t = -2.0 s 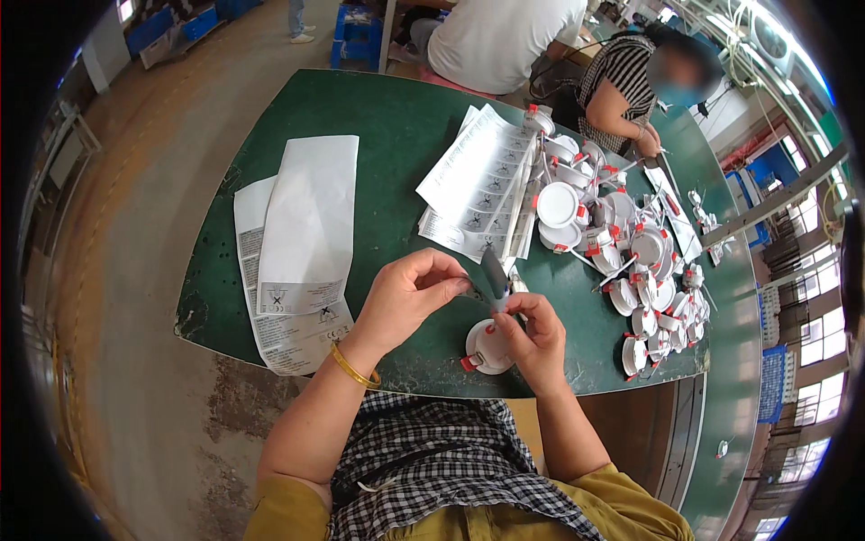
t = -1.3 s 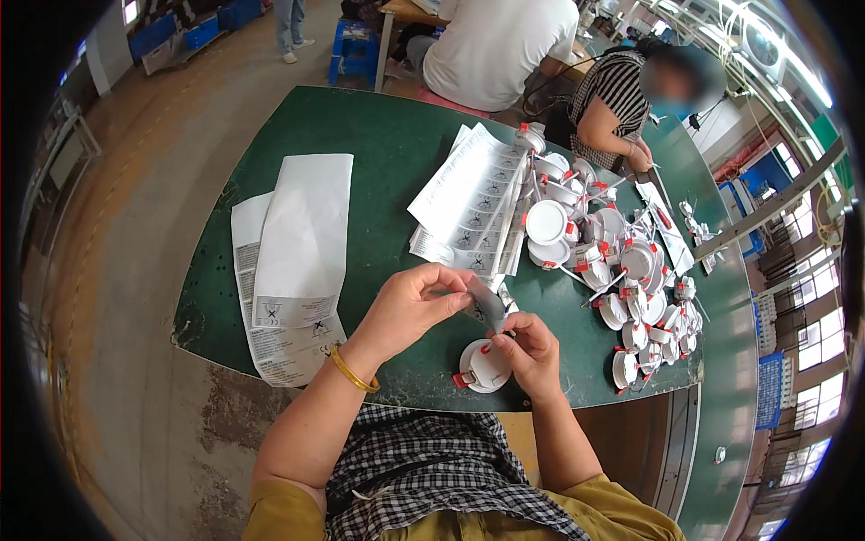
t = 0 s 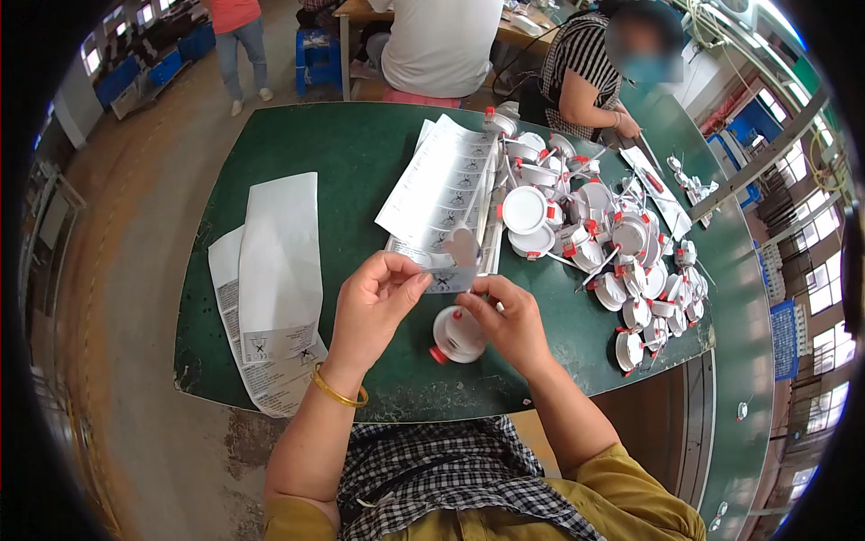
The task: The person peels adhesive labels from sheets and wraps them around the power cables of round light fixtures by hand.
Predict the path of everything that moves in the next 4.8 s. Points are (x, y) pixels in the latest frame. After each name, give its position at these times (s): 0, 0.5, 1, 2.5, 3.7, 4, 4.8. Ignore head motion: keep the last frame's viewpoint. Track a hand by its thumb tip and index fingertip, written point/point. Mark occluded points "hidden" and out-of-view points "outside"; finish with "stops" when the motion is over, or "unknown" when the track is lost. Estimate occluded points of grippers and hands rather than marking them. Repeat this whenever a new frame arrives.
round white light fixture with red clips and cable: (458, 334) (470, 365) (478, 372) (488, 364) (489, 379) (493, 382) (489, 394)
silver printed adhesive label: (450, 268) (466, 321) (471, 326) (474, 330) (479, 323) stops
left hand: (426, 279)/(419, 277) (446, 322)/(440, 317) (449, 327)/(444, 325) (456, 330)/(446, 328) (454, 323)/(447, 324) (457, 327)/(447, 328) (434, 318)/(417, 287)
right hand: (467, 299)/(470, 288) (475, 350)/(470, 342) (482, 353)/(483, 345) (494, 349)/(496, 331) (501, 339)/(504, 331) (503, 342)/(505, 334) (504, 343)/(502, 338)

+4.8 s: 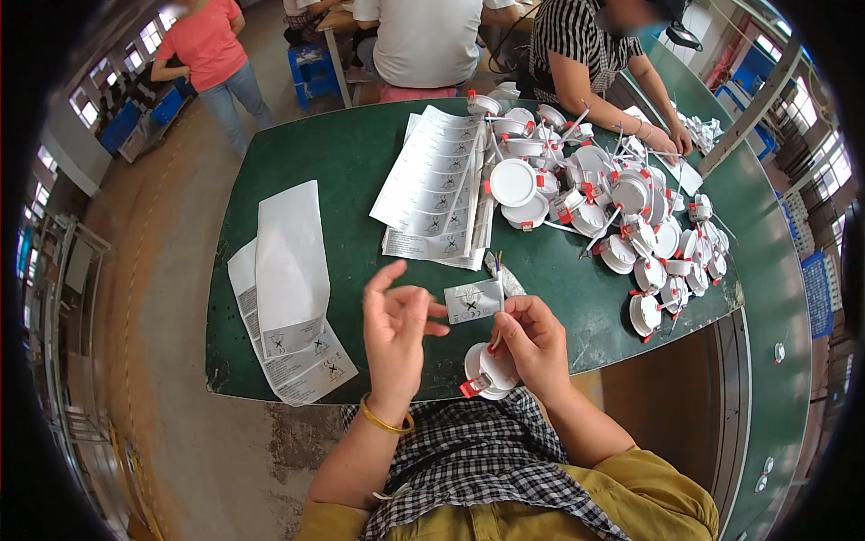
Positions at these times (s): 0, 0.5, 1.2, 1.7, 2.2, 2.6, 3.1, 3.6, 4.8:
round white light fixture with red clips and cable: (491, 369) (486, 372) (485, 359) (484, 366) (483, 364) (477, 370) (478, 363) (482, 368) (520, 363)
silver printed adhesive label: (473, 300) (465, 303) (465, 298) (465, 302) (462, 300) (463, 298) (464, 296) (466, 298) (508, 284)
left hand: (423, 297)/(407, 270) (478, 302)/(476, 288) (439, 288)/(457, 300) (457, 298)/(464, 304) (451, 295)/(466, 296) (460, 294)/(472, 294) (434, 291)/(452, 299) (449, 278)/(466, 299) (451, 288)/(442, 308)
right hand: (500, 316)/(499, 312) (487, 324)/(490, 319) (489, 300)/(487, 307) (489, 302)/(485, 310) (483, 289)/(485, 292) (486, 289)/(482, 294) (481, 301)/(479, 311) (481, 305)/(478, 320) (534, 318)/(525, 322)

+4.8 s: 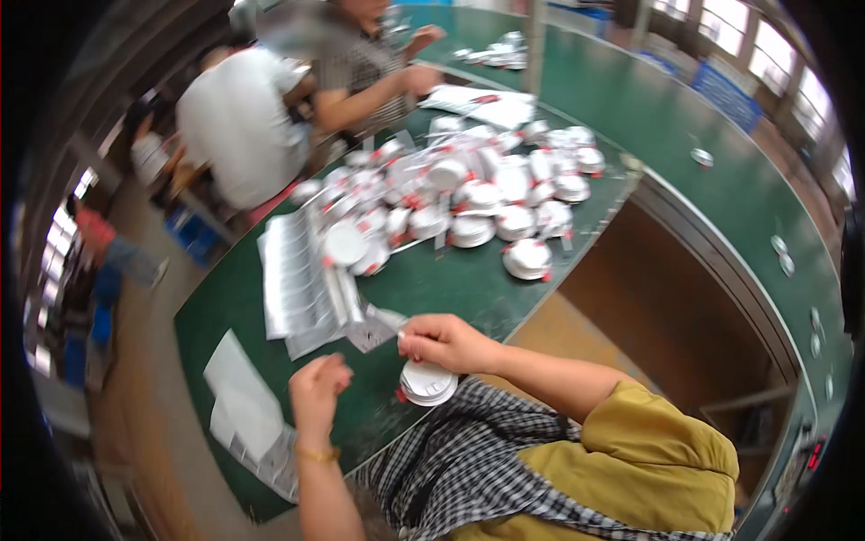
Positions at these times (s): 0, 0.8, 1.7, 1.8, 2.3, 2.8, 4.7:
round white light fixture with red clips and cable: (428, 380) (600, 78) hidden hidden hidden hidden hidden
silver printed adhesive label: (374, 329) (596, 92) hidden hidden hidden hidden hidden
round white light fixture with red clips and cable: (527, 258) (527, 258) (527, 258) (527, 258) (524, 270) (377, 399) (377, 381)
left hand: (339, 358)/(348, 375) (455, 371)/(456, 381) (461, 372)/(460, 380) (459, 371)/(460, 379) (461, 376)/(462, 376) (411, 405)/(357, 369) (405, 376)/(362, 369)
right hand: (412, 340)/(413, 346) (613, 103)/(610, 104) (571, 199)/(565, 191) (561, 220)/(554, 212) (527, 242)/(532, 256) (371, 376)/(375, 370) (320, 343)/(320, 335)

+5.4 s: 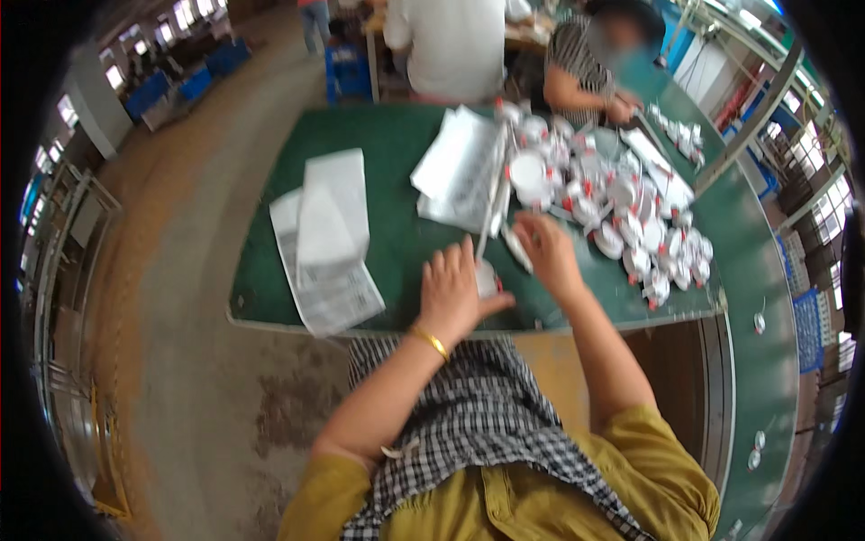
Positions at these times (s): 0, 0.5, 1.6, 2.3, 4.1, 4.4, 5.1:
silver printed adhesive label: (331, 272) (331, 272) (331, 272) (331, 272) (347, 261) (333, 258) (353, 278)
small knife with tape-wrapped handle: (516, 248) (551, 247) hidden hidden hidden hidden hidden
left hand: (507, 299)/(470, 242) (424, 423)/(425, 415) (412, 387)/(411, 382) (412, 396)/(411, 390) (332, 275)/(330, 264) (295, 269)/(281, 236) (328, 283)/(324, 262)
right hand: (518, 237)/(523, 220) (562, 261)/(563, 246) (463, 415)/(460, 400) (452, 401)/(453, 391) (368, 255)/(373, 268) (371, 266)/(371, 264) (387, 270)/(380, 246)

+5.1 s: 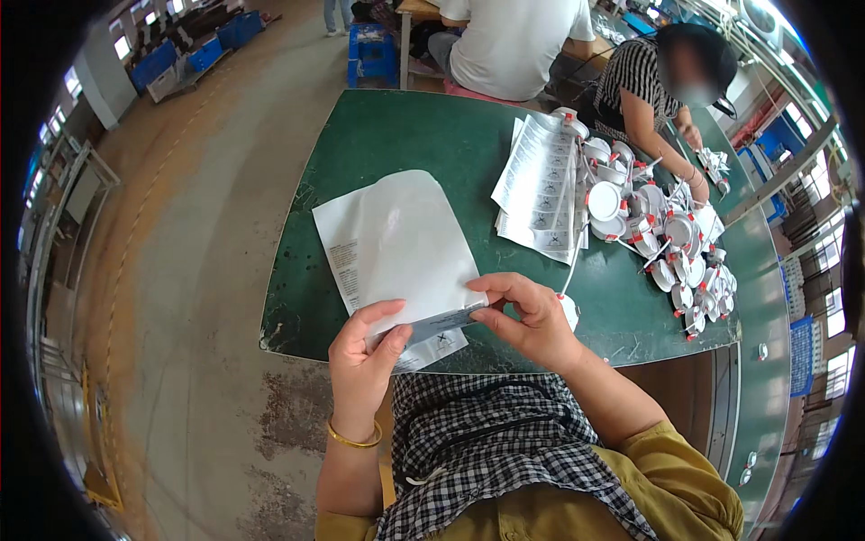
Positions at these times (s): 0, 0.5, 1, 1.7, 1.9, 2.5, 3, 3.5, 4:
silver printed adhesive label: (438, 325) (496, 331) (521, 338) (490, 389) (468, 357) (419, 191) (477, 193) (435, 173) (597, 327)
white label backing sheet: (414, 254) (483, 263) (505, 271) (222, 381) (224, 403) (255, 294) (340, 146) (318, 135) hidden
left hand: (406, 330)/(398, 302) (445, 335)/(433, 313) (459, 339)/(448, 313) (225, 404)/(202, 385) (255, 427)/(249, 418) (270, 298)/(265, 283) (351, 167)/(355, 155) (264, 159)/(267, 160) outside
right hand: (478, 316)/(473, 290) (516, 316)/(525, 301) (533, 319)/(544, 309) (550, 369)/(560, 360) (551, 345)/(561, 339) (478, 189)/(485, 181) (520, 188)/(525, 181) (479, 174)/(501, 175) (648, 323)/(653, 318)

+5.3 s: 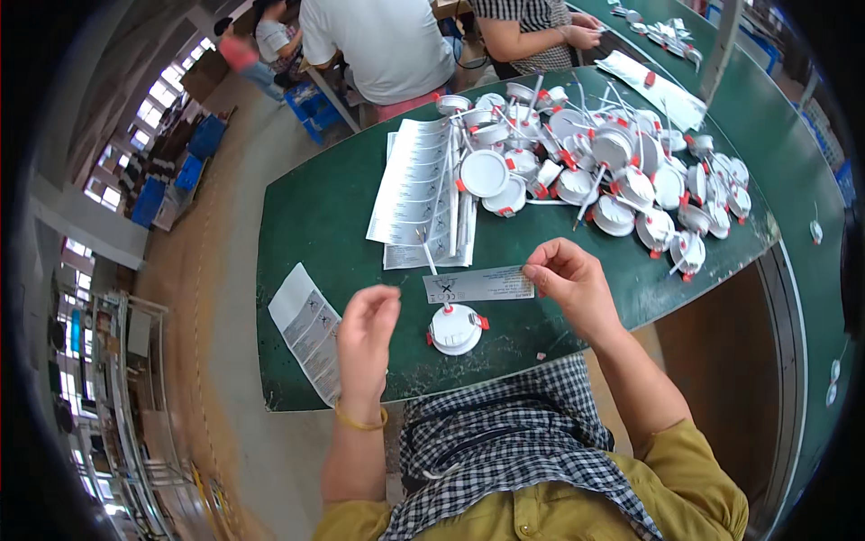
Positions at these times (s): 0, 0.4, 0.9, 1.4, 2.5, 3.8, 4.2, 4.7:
silver printed adhesive label: (478, 284) (445, 276) (445, 276) (444, 269) (441, 270) (424, 269) (429, 272) (437, 269)
left hand: (389, 307)/(390, 297) (418, 281)/(418, 270) stops
right hand: (526, 270)/(529, 267) (487, 254)/(492, 252) (487, 260)/(493, 240) (472, 288)/(470, 275) (457, 285)/(455, 275) (440, 283)/(449, 273) (450, 281)/(456, 270) (455, 282)/(462, 269)

